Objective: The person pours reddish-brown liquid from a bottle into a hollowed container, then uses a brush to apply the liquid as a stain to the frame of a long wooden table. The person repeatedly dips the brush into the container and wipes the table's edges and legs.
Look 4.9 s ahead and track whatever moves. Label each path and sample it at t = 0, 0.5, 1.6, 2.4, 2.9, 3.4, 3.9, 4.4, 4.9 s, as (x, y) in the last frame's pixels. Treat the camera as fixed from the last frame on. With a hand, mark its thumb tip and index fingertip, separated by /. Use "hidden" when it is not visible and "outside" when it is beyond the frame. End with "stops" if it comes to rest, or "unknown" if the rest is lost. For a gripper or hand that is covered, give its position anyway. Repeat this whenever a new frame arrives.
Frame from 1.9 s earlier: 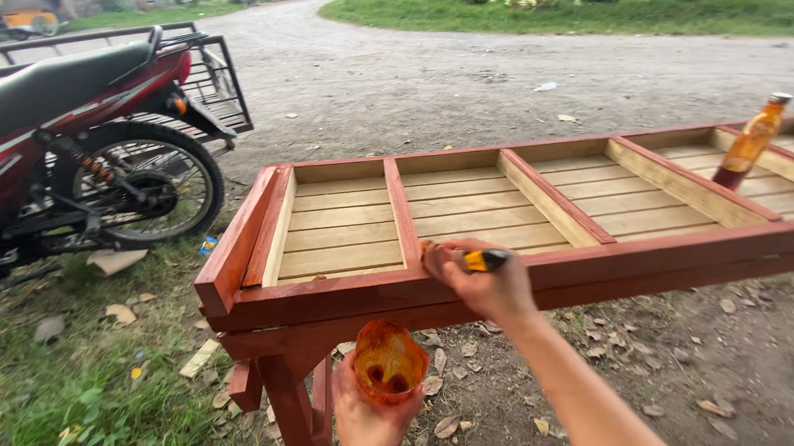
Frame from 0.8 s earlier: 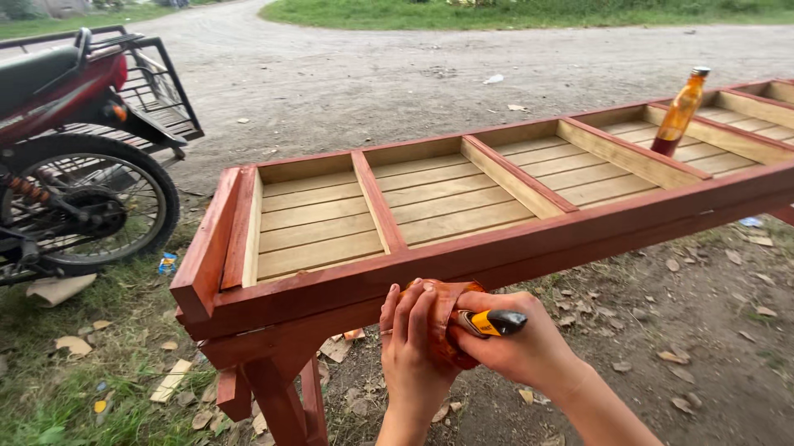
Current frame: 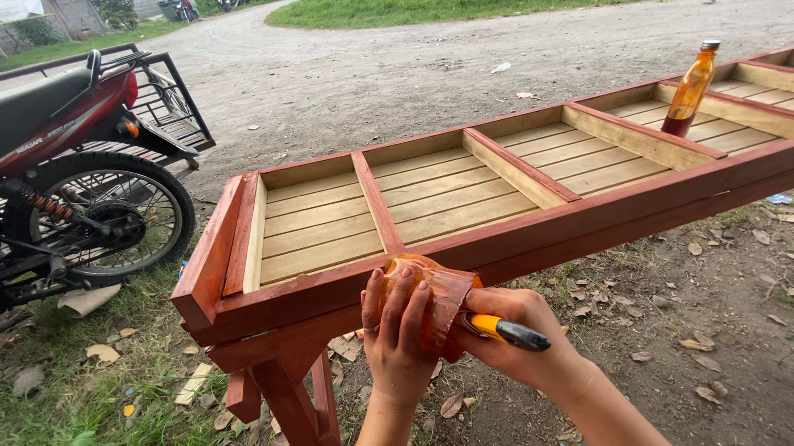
cut plastic bottle-bottom cup: (431, 305) (440, 336) (374, 375) (387, 366) (380, 361) (357, 373) (342, 377) (372, 358) (379, 359)
paintbrush with yellow and black handle: (478, 323) (500, 342) (383, 331) (459, 308) (503, 305) (426, 304) (203, 384) (436, 302) (520, 280)
left hand: (437, 313)/(423, 287) (476, 366)/(425, 322) (396, 371)/(367, 342) (418, 382)/(360, 358) (411, 375)/(352, 354) (393, 388)/(331, 354) (375, 387)/(314, 369) (402, 374)/(342, 352) (411, 373)/(347, 352)
right hand: (452, 335)/(452, 315) (468, 345)/(458, 313) (376, 318)/(380, 325) (448, 302)/(452, 305) (482, 306)/(482, 293) (427, 292)/(413, 299) (204, 395)/(193, 385) (428, 300)/(413, 286) (519, 273)/(518, 265)

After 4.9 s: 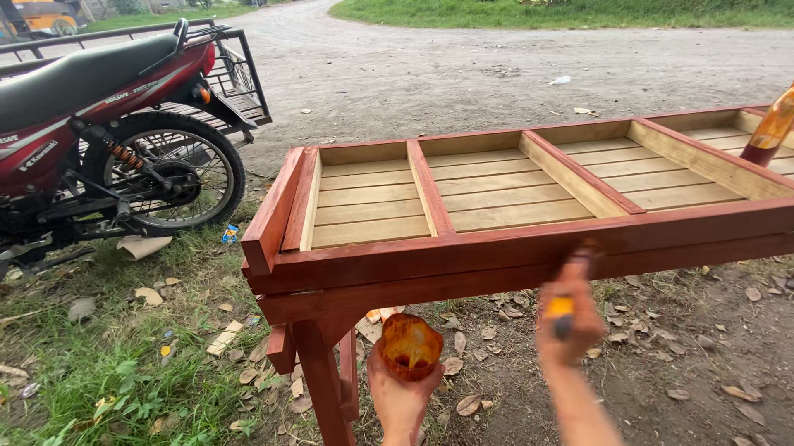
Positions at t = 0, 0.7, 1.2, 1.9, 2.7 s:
cut plastic bottle-bottom cup: (411, 347) (438, 343) (526, 331) (601, 313) (622, 311)
paintbrush with yellow and black handle: (567, 292) (453, 301) (677, 269) (756, 296) (672, 326)
left hand: (440, 366)/(380, 334) (468, 367)/(410, 326) (556, 365)/(505, 308) (621, 353)/(569, 285) (640, 335)/(610, 278)
right hand: (568, 286)/(568, 277) (441, 303)/(432, 287) (653, 267)/(670, 232) (717, 293)/(725, 262) (653, 338)/(642, 305)

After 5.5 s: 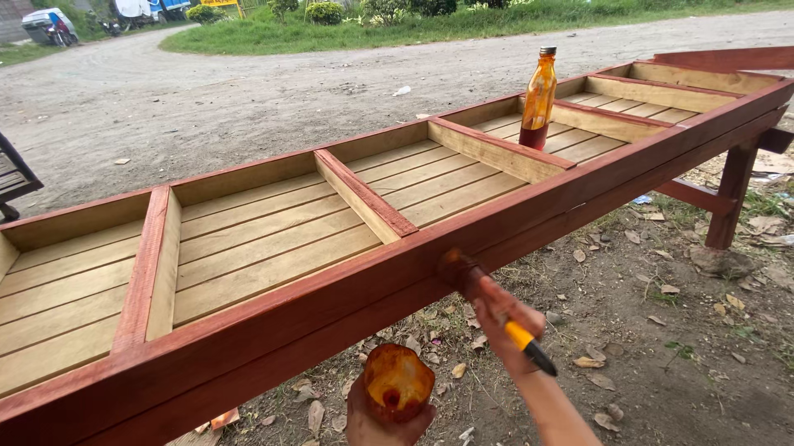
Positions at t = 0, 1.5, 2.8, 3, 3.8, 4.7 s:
cut plastic bottle-bottom cup: (397, 383) (408, 387) (451, 360) (465, 351) (462, 347) (437, 364)
paintbrush with yellow and black handle: (499, 312) (362, 408) (516, 287) (605, 221) (617, 201) (569, 267)
left hand: (431, 406)/(387, 356) (429, 419)/(395, 363) (487, 389)/(449, 321) (502, 381)/(457, 315) (494, 376)/(431, 319) (485, 392)/(444, 332)
right hand: (477, 295)/(485, 274) (346, 393)/(338, 392) (501, 268)/(514, 242) (585, 202)/(601, 183) (595, 187)/(618, 163) (551, 250)/(573, 226)

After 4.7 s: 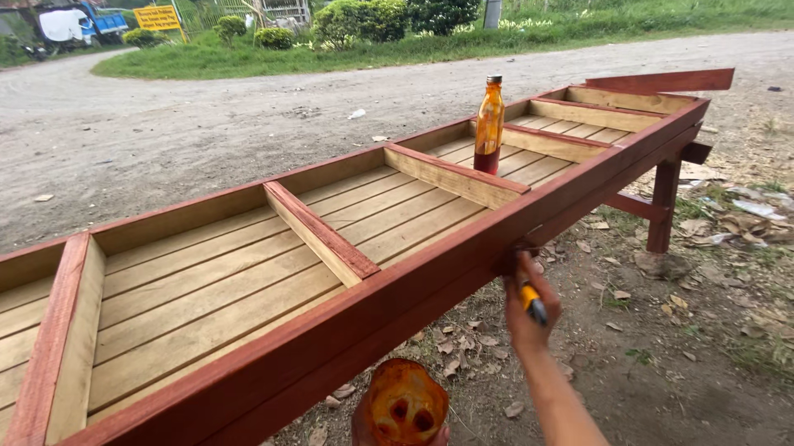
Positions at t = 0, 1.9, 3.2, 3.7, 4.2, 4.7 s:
cut plastic bottle-bottom cup: (406, 403) outside (253, 404) (243, 297) (299, 254) (311, 237)
paintbrush with yellow and black handle: (527, 287) (311, 284) (372, 374) (428, 327) (499, 311) (396, 418)
left hand: (457, 427)/(411, 366) outside (330, 418)/(163, 366) (321, 314)/(179, 265) (351, 277)/(252, 223) (354, 269)/(271, 203)
right hand: (509, 271)/(527, 247) (289, 286)/(276, 272) (363, 364)/(370, 333) (411, 321)/(422, 294) (469, 313)/(477, 294) (368, 391)/(378, 371)

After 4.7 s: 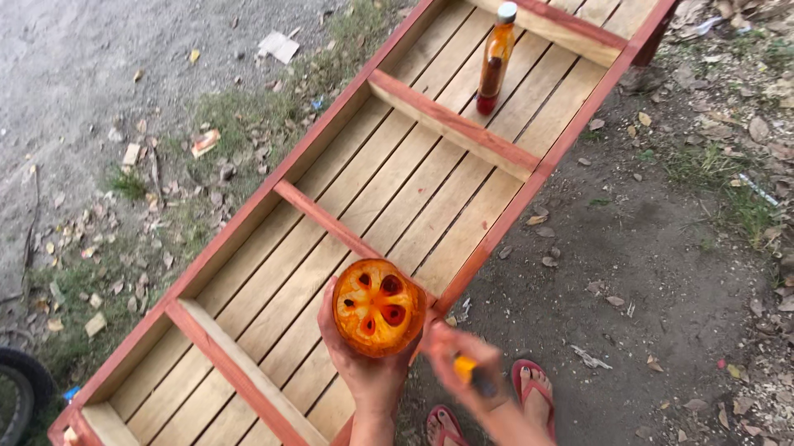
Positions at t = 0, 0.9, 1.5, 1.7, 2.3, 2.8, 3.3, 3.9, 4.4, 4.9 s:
cut plastic bottle-bottom cup: (378, 307) (444, 222) (464, 203) (470, 203) (484, 181) (492, 163) (512, 150) (505, 172) (486, 211) (469, 214)
paintbrush with yellow and black handle: (457, 361) (537, 210) (544, 213) (506, 290) (601, 186) (603, 182) (545, 187) (581, 210) (596, 230) (591, 209)
left hand: (419, 320)/(332, 288) (480, 239)/(402, 196) (496, 225)/(426, 174) (502, 225)/(433, 170) (493, 206)/(453, 144) (503, 182)/(482, 128) (508, 169)/(498, 125) (514, 203)/(481, 137) (502, 240)/(459, 181) (491, 243)/(438, 185)
right hand: (434, 346)/(434, 329) (520, 212)/(520, 197) (537, 217)/(527, 201) (496, 269)/(494, 258) (575, 180)/(581, 158) (568, 179)/(566, 148) (525, 183)/(530, 139) (549, 205)/(561, 165) (583, 218)/(598, 205) (577, 202)/(589, 190)

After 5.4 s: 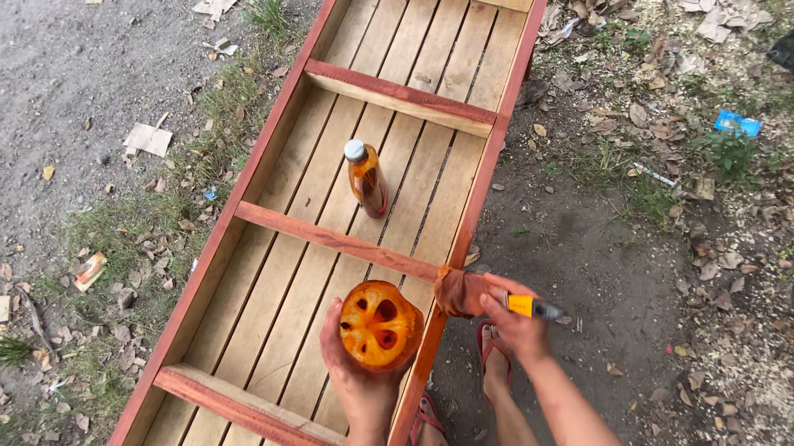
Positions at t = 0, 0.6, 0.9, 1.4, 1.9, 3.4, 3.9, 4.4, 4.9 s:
cut plastic bottle-bottom cup: (380, 326) (429, 229) (420, 214) (368, 301) outside outside outside outside outside
paintbrush with yellow and black handle: (500, 300) (519, 151) (493, 267) (486, 208) (418, 433) (388, 445) outside outside (399, 418)
left hand: (414, 344)/(338, 306) (468, 247)/(387, 210) (460, 230)/(381, 197) (416, 306)/(326, 294) outside outside outside outside outside
right hand: (487, 302)/(491, 281) (502, 151)/(504, 136) (483, 246)/(467, 241) (474, 208)/(479, 186) (406, 433)/(403, 406) outside/(360, 432) outside outside (389, 430)/(374, 407)

